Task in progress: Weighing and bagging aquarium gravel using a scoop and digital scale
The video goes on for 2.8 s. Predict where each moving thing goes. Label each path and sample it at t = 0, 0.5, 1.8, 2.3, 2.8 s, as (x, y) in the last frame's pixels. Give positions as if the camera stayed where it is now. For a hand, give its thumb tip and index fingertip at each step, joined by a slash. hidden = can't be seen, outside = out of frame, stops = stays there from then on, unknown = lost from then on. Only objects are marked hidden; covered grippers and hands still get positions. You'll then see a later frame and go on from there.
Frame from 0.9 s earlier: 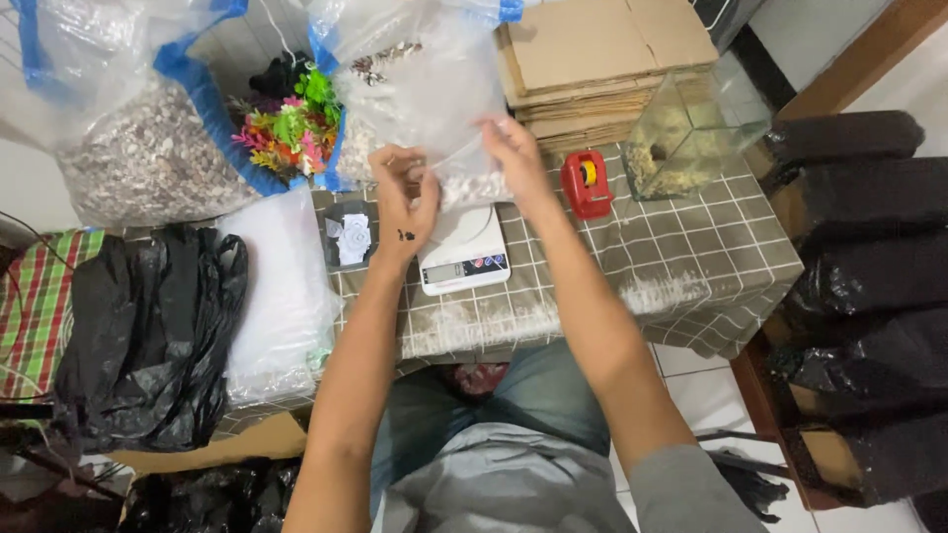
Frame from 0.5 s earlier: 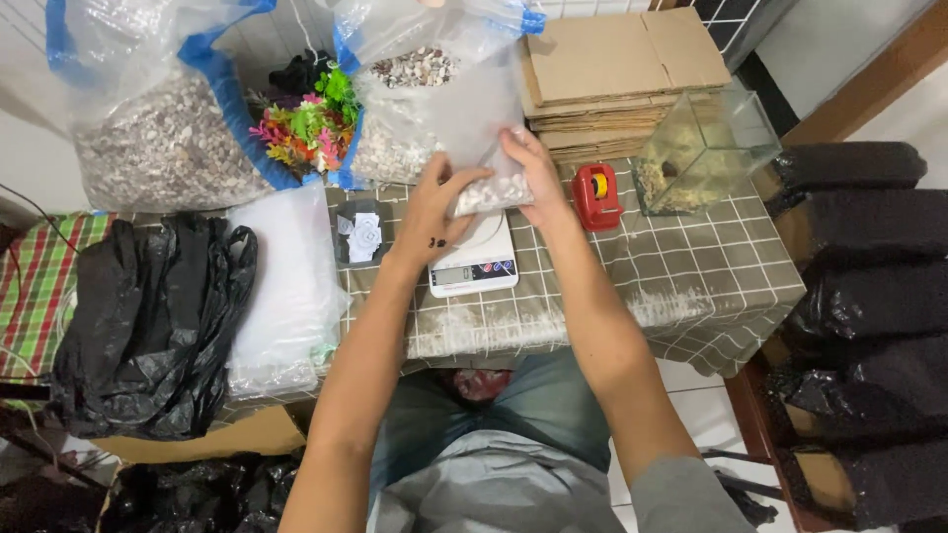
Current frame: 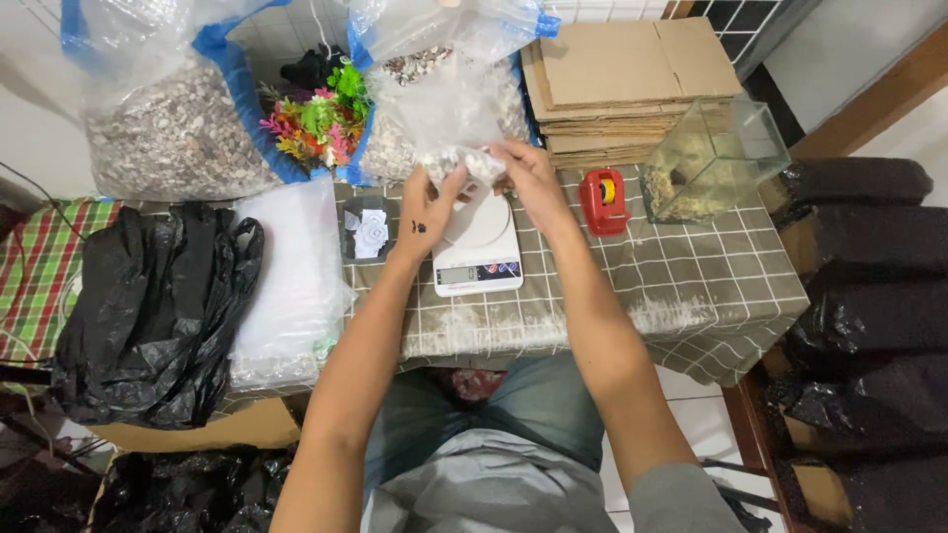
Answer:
small clear plastic bag of gravel: (461, 145) (451, 140) (467, 158) (476, 160) (472, 166)
left hand: (460, 166)/(460, 178) (449, 156)/(455, 167) (457, 160)/(403, 105) (465, 163)/(463, 187) (438, 154)/(439, 150)
right hand: (491, 148)/(485, 148) (469, 169)/(483, 134) (472, 162)/(471, 173) (488, 139)/(483, 153) (483, 164)/(474, 154)

